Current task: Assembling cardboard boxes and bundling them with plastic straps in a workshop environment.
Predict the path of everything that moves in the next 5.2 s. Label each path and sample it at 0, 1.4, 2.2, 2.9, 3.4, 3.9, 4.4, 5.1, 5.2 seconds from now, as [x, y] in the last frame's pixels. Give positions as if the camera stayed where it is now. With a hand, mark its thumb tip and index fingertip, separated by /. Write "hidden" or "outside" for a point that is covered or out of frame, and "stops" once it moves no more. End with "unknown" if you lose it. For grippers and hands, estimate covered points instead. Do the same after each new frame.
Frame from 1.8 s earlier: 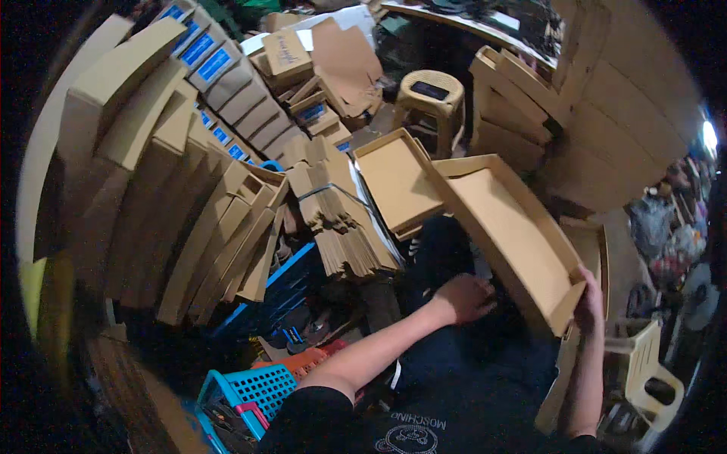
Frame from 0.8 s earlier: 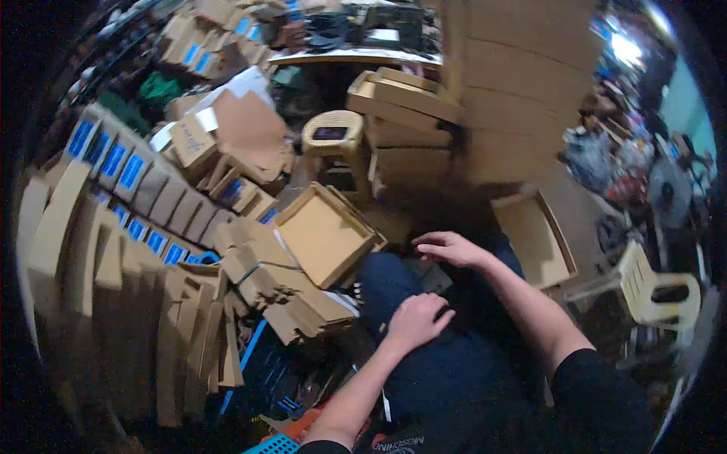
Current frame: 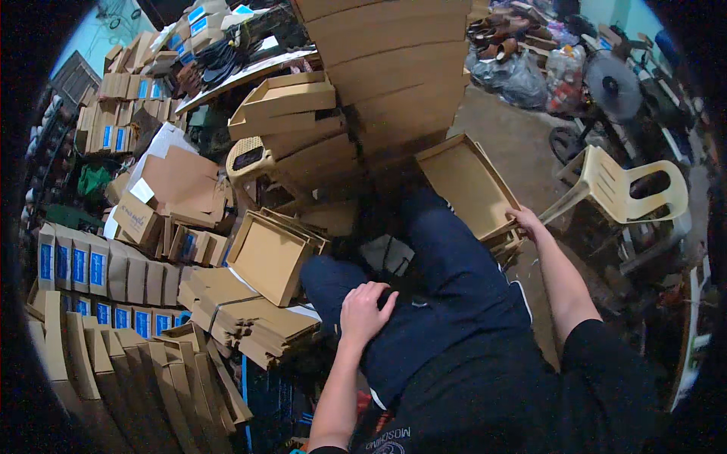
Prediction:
shallow brown cardboard tray: [469, 187] [502, 165] [267, 266] stops
nested bunch of cardboard trays: hidden hidden [462, 184] [462, 184] [453, 193] [461, 198] [478, 194] [502, 183] [465, 186]
left hand: [394, 292]/[386, 288] [407, 288]/[396, 284] [403, 291]/[394, 282] [393, 297]/[388, 291] [375, 262]/[377, 261] [397, 287]/[382, 276] [402, 283]/[386, 276] [412, 267]/[399, 264] [414, 272]/[401, 270]
right hand: [508, 207]/[507, 210] [558, 156]/[548, 150] [290, 238]/[292, 234] [478, 170]/[480, 168] [493, 211]/[498, 199] [498, 215]/[499, 213] [518, 211]/[516, 208] [553, 188]/[544, 181] [529, 188]/[519, 180]

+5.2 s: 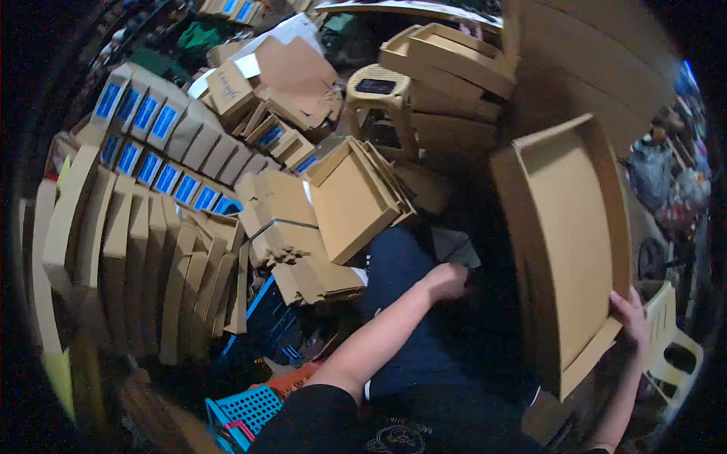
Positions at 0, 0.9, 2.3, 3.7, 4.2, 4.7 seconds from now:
nested bunch of cardboard trays: [566, 250] [336, 196] [340, 197] [340, 197] [340, 197] [339, 189]
left hand: [472, 290]/[462, 280] [488, 286]/[486, 273] [463, 296]/[465, 280] [279, 227]/[263, 217] [291, 240]/[265, 227] [306, 238]/[274, 211]
right hand: [612, 293]/[608, 277] [375, 191]/[379, 167] [451, 251]/[457, 244] outside/[534, 452] [422, 405]/[410, 396] [388, 215]/[357, 204]

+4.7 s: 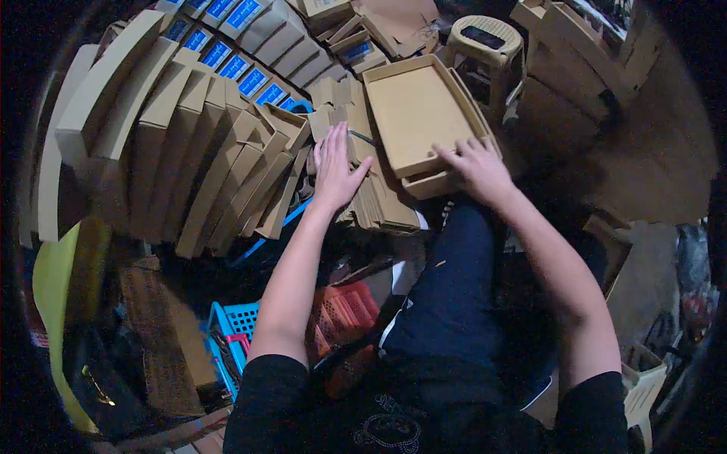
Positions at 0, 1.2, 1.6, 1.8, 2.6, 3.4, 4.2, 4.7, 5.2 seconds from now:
nested bunch of cardboard trays: [425, 121] [445, 112] [451, 105] [449, 103] [448, 110] stops
left hand: [374, 159]/[348, 122] [368, 155]/[345, 130] [368, 148]/[343, 131] [349, 139]/[325, 129] [352, 144]/[338, 141] [342, 142]/[338, 135] [344, 143]/[317, 130] [337, 149]/[322, 132] [340, 152]/[318, 136]
right hand: [465, 166]/[439, 143] [462, 174]/[454, 138] [454, 169]/[450, 130] [449, 170]/[447, 127] [433, 231]/[434, 197] [432, 242]/[443, 220] [424, 239]/[423, 208] [418, 241]/[424, 221] [416, 244]/[416, 211]

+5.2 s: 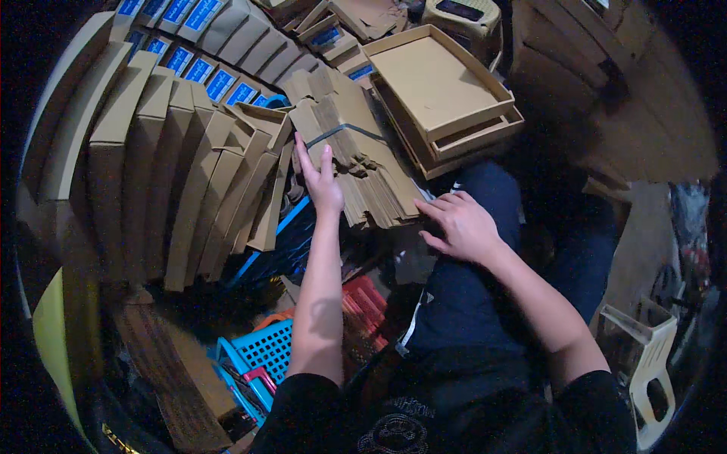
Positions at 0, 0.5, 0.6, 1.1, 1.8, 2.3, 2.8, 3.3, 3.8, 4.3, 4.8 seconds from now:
nested bunch of cardboard trays: [440, 87] [440, 87] [440, 87] [440, 87] [433, 83] [409, 80] [402, 62] [388, 45] [375, 34] [382, 37] [398, 42]
strapped bundle of flat cardboard blanks: [350, 145] [354, 145] [355, 146] [351, 150] [412, 135] stops
left hand: [326, 146]/[298, 132] [323, 145]/[296, 133] [319, 148]/[294, 135] [303, 146]/[282, 133] [440, 152]/[468, 101] [418, 139]/[435, 84] [408, 117]/[424, 64] [399, 102]/[410, 53] [378, 76]/[381, 32] [397, 87]/[379, 43] [473, 154]/[467, 140]
right hand: [425, 234]/[419, 199] [425, 231]/[429, 219] [430, 233]/[430, 223] [500, 229]/[501, 221] [501, 221]/[499, 210] [501, 215]/[500, 204] [504, 217]/[502, 205] [510, 220]/[508, 208] [510, 221]/[508, 209] [507, 213]/[505, 202] [565, 225]/[565, 213]

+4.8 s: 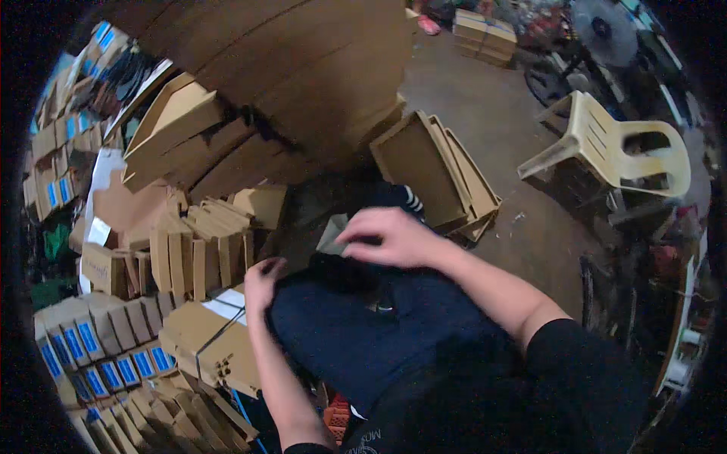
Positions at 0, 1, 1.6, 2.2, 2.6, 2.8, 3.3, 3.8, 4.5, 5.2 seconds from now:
nested bunch of cardboard trays: [421, 170] [426, 175] [426, 180] [423, 178] [426, 170] [412, 176] [425, 178] [458, 170] [602, 162] [610, 151]
left hand: [282, 259]/[273, 250] [283, 256]/[277, 252] [291, 254]/[282, 251] [290, 253]/[283, 250] [292, 249]/[284, 245] [282, 257]/[276, 253] [365, 197]/[357, 192] [516, 228]/[512, 177] [435, 199]/[432, 171] [449, 201]/[444, 181]
right hand: [358, 249]/[353, 236] [448, 168]/[446, 171] [453, 169]/[450, 177] [440, 177]/[448, 168] [429, 182]/[439, 169] [423, 193]/[438, 171] [442, 198]/[449, 170] [493, 192]/[483, 183] [614, 195]/[602, 186] [608, 185]/[591, 182]

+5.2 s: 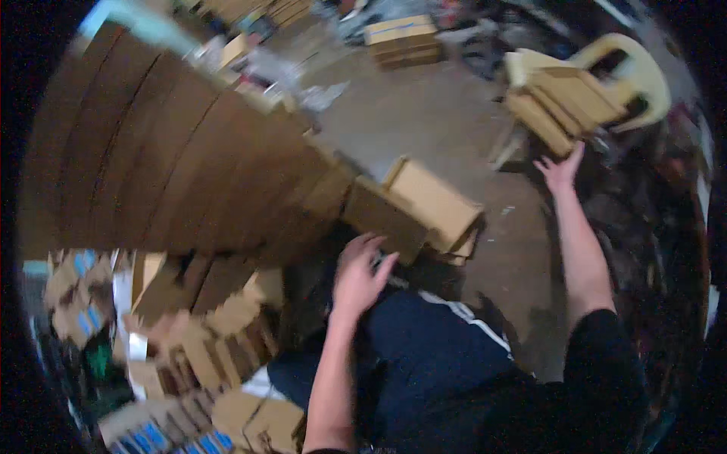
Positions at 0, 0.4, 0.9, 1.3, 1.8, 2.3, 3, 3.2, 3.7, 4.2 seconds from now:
shallow brown cardboard tray: [384, 220] [384, 220] [384, 220] [384, 220] [384, 220] [388, 219] [545, 61] [581, 89] [591, 101] [584, 101]
left hand: [394, 256]/[384, 237] [406, 250]/[393, 235] [405, 248]/[394, 236] [379, 290]/[372, 268] [345, 315]/[332, 285] [347, 317]/[333, 287] [356, 299]/[342, 273] [357, 297]/[343, 271] [356, 301]/[341, 274] [357, 307]/[340, 278]
right hand: [582, 141]/[565, 143] [594, 126]/[586, 122] [583, 139]/[570, 144] [500, 204]/[499, 204] [430, 236]/[445, 212] [416, 231]/[426, 223] [583, 114]/[581, 112] [613, 107]/[609, 112] [603, 121]/[613, 138] [492, 199]/[496, 204]

